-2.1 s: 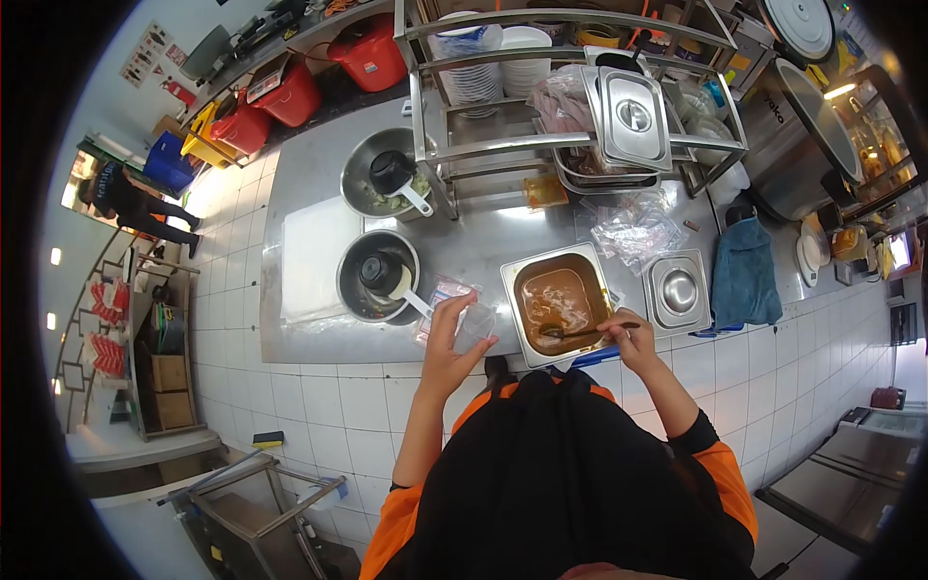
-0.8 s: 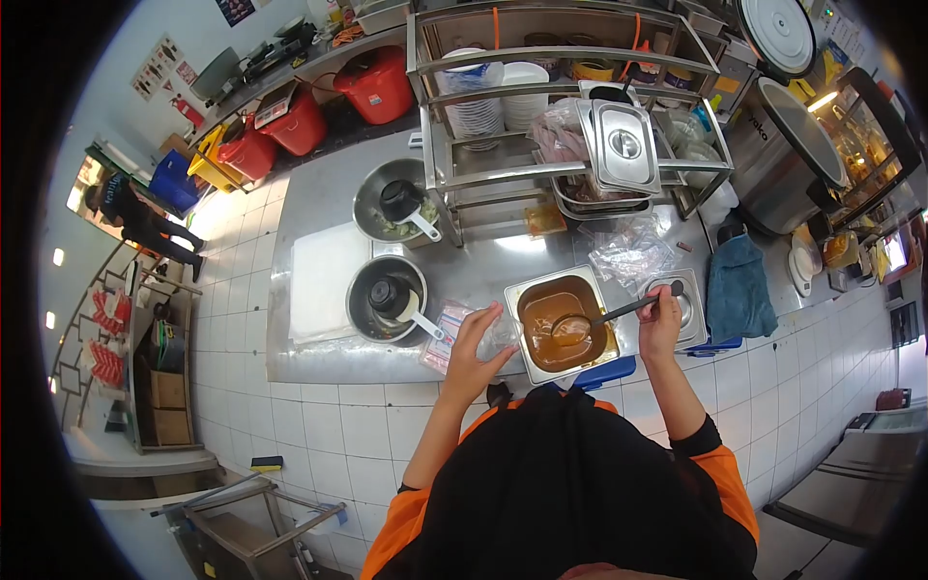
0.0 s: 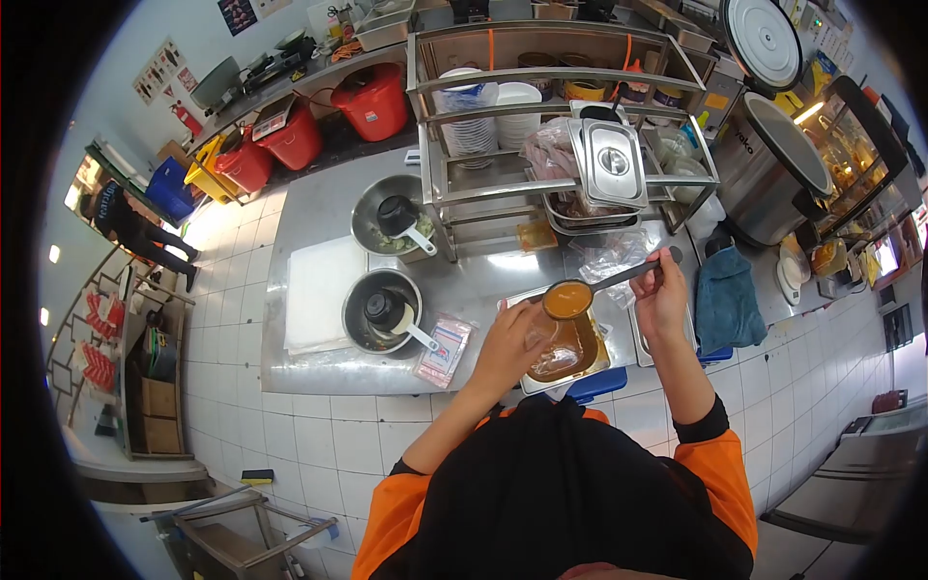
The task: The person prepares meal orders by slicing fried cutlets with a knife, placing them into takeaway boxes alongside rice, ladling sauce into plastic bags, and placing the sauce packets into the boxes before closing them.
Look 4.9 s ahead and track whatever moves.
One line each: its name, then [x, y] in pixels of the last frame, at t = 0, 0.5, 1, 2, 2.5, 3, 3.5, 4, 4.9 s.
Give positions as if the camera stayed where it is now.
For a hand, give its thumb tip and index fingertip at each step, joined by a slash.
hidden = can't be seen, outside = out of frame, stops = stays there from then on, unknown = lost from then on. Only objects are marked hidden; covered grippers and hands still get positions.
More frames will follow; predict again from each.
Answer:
black long-handled ladle: [610, 281] [615, 284] [619, 284] [633, 305] [623, 291] [599, 294] [546, 313] stops
small clear plastic sauce bag: [538, 332] [542, 328] [543, 326] [548, 327] [543, 326] [527, 328] [526, 335] [529, 355] [441, 360]
left hand: [546, 343]/[540, 306] [559, 334]/[545, 303] [554, 333]/[538, 298] [561, 329]/[546, 300] [557, 329]/[543, 297] [543, 333]/[529, 302] [500, 315]/[523, 289] [522, 341]/[524, 339] [434, 332]/[437, 335]
right hand: [669, 249]/[653, 260] [688, 249]/[667, 264] [699, 253]/[677, 264] [716, 303]/[688, 296] [702, 269]/[679, 275] [659, 281]/[641, 286] [577, 315]/[572, 307] [555, 342]/[558, 336] [608, 285]/[614, 280]

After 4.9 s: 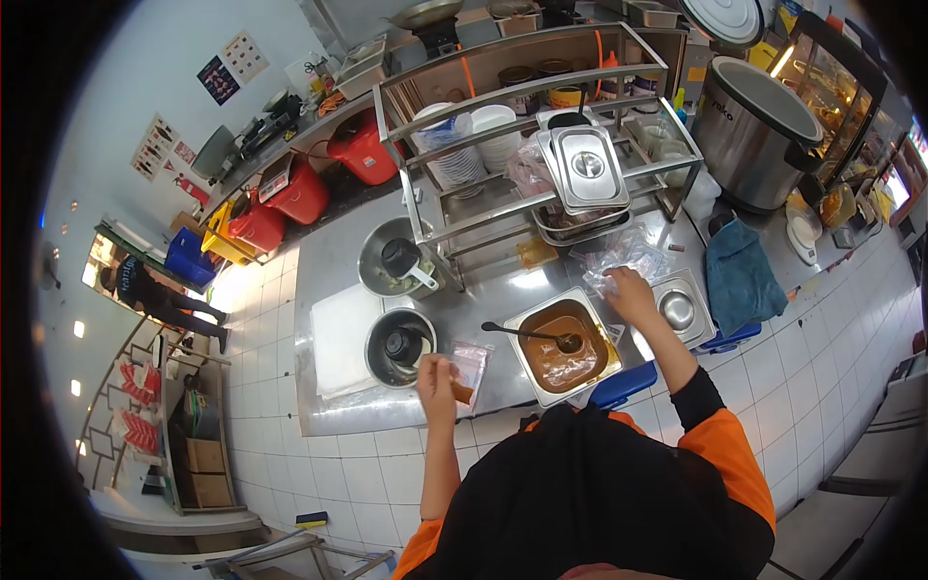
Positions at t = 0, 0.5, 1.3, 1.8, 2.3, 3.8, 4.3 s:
black long-handled ladle: [532, 335] [532, 335] [532, 335] [532, 335] [532, 335] [577, 350] [596, 353]
small clear plastic sauce bag: [455, 386] [493, 345] stops
small clear plastic sauce bag: hidden [615, 281] [558, 368] [534, 356] [542, 365] [475, 370] [484, 377]
left hand: [442, 361]/[447, 364] [454, 354]/[457, 352] [556, 371]/[552, 368] [533, 370]/[528, 339] [550, 384]/[544, 326] [496, 383]/[471, 346] [504, 390]/[482, 352]
right hand: [609, 287]/[613, 281] [616, 285]/[617, 284] [560, 376]/[562, 371] [559, 363]/[558, 348] [545, 419]/[539, 391] [606, 353]/[603, 350] [645, 320]/[629, 335]

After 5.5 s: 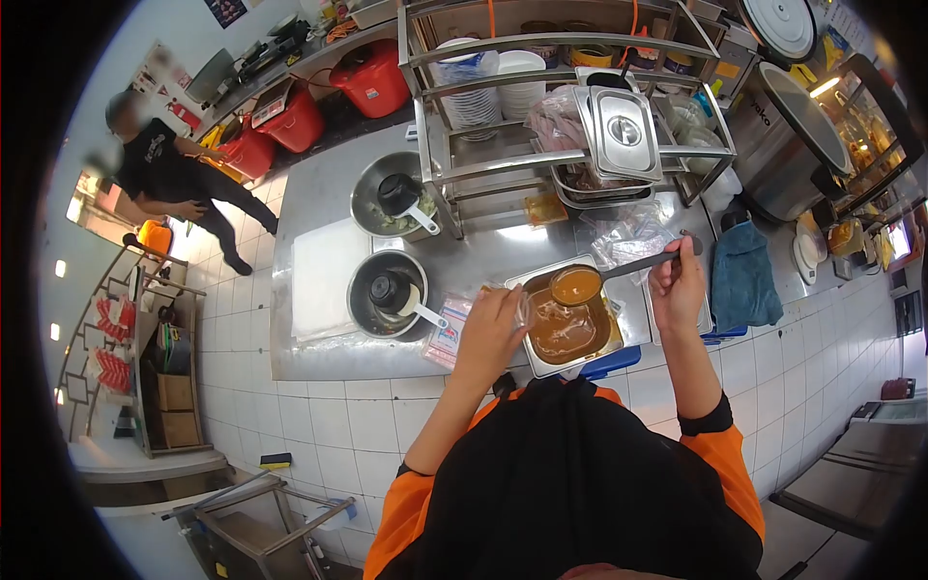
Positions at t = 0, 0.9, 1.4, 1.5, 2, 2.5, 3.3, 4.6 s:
black long-handled ladle: [625, 270] [644, 267] [657, 285] [660, 294] [639, 335] [654, 288] [530, 304] [530, 304]
small clear plastic sauce bag: [515, 312] [551, 312] [552, 316] [553, 318] [557, 323] [531, 314] [524, 340] [493, 300]
left hand: [526, 330]/[520, 291] [575, 321]/[551, 280] [573, 322]/[552, 282] [575, 325]/[552, 288] [576, 331]/[557, 291] [542, 329]/[525, 287] [504, 334]/[509, 330] [488, 311]/[493, 295]
right hand: [692, 240]/[671, 251] [736, 232]/[703, 245] [751, 278]/[712, 275] [747, 298]/[710, 289] [680, 394]/[667, 357] [731, 281]/[700, 283] [550, 327]/[553, 322] [589, 362]/[584, 359]

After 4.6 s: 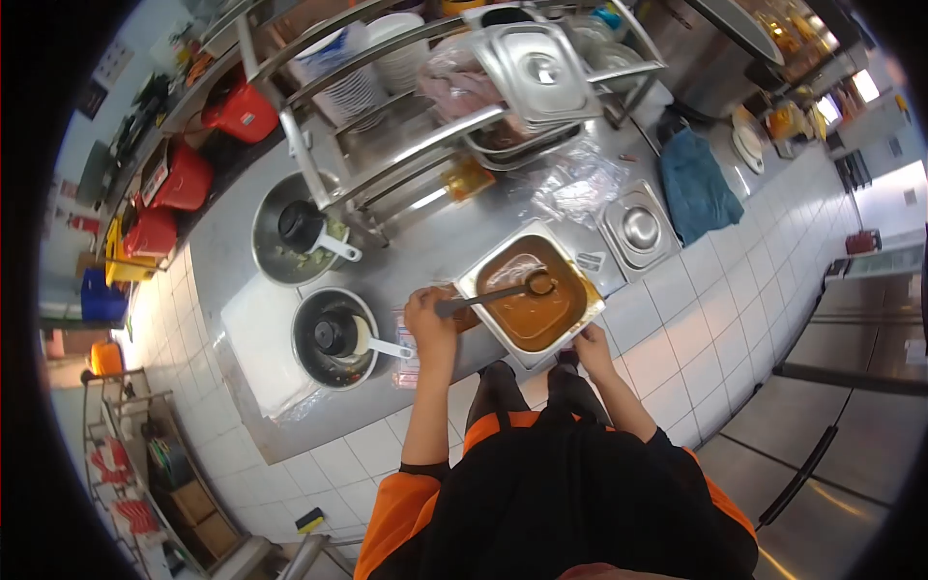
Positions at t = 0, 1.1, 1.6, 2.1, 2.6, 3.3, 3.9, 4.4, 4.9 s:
small clear plastic sauce bag: [457, 313] [770, 191] [853, 192] [832, 135] hidden hidden hidden hidden hidden
small clear plastic sauce bag: [447, 302] [785, 190] [855, 191] [836, 135] hidden hidden hidden hidden hidden
white paper order receipt: hidden [844, 288] [856, 259] [860, 220] [834, 133] [843, 133] [843, 101] [840, 96] [832, 109]
takeaway box with rice and cutlet: hidden [801, 119] [801, 119] [801, 119] [791, 125] [830, 135] [828, 100] stops
takeaway box with rice and cutlet: hidden [804, 114] [804, 114] [804, 114] [809, 123] [829, 127] [831, 103] stops
left hand: [446, 315]/[444, 297] [792, 185]/[784, 178] [854, 187]/[853, 186] [837, 133]/[834, 130] [800, 125]/[794, 124] [840, 143]/[838, 143] [837, 101]/[834, 98] [842, 92]/[837, 89] [833, 110]/[831, 107]
right hand: [571, 327]/[563, 325] [845, 297]/[845, 283] [856, 262]/[854, 258] [861, 221]/[859, 217] [837, 134]/[833, 131] [845, 126]/[843, 129] [843, 102]/[842, 102] [847, 94]/[846, 93] [818, 69]/[817, 67]

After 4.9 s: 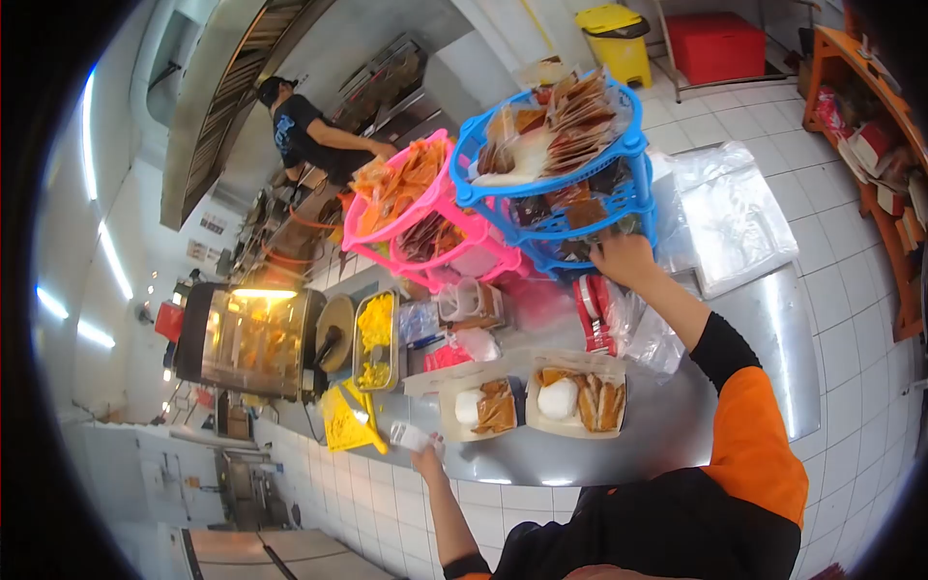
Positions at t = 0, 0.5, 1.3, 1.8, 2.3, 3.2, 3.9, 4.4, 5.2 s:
white paper order receipt: [413, 438] [452, 403] [485, 343] [447, 391] [459, 429] [458, 419] stops
black pen: [426, 341] [426, 341] [426, 341] [426, 341] [418, 339] [417, 425] [424, 438] [426, 428] [394, 373]
left hand: [431, 444]/[420, 431] [460, 414]/[464, 408] [477, 375]/[471, 358] [438, 404]/[449, 399] [445, 427]/[432, 408] [437, 446]/[415, 409] [441, 445]/[413, 409] [446, 453]/[418, 409] [418, 418]/[409, 395]
right hand: [605, 246]/[605, 236] [611, 236]/[614, 237] [586, 419]/[586, 410] [446, 406]/[453, 381] [424, 339]/[428, 338] [417, 424]/[421, 427] [423, 429]/[436, 441] [426, 424]/[441, 436] [496, 393]/[489, 388]

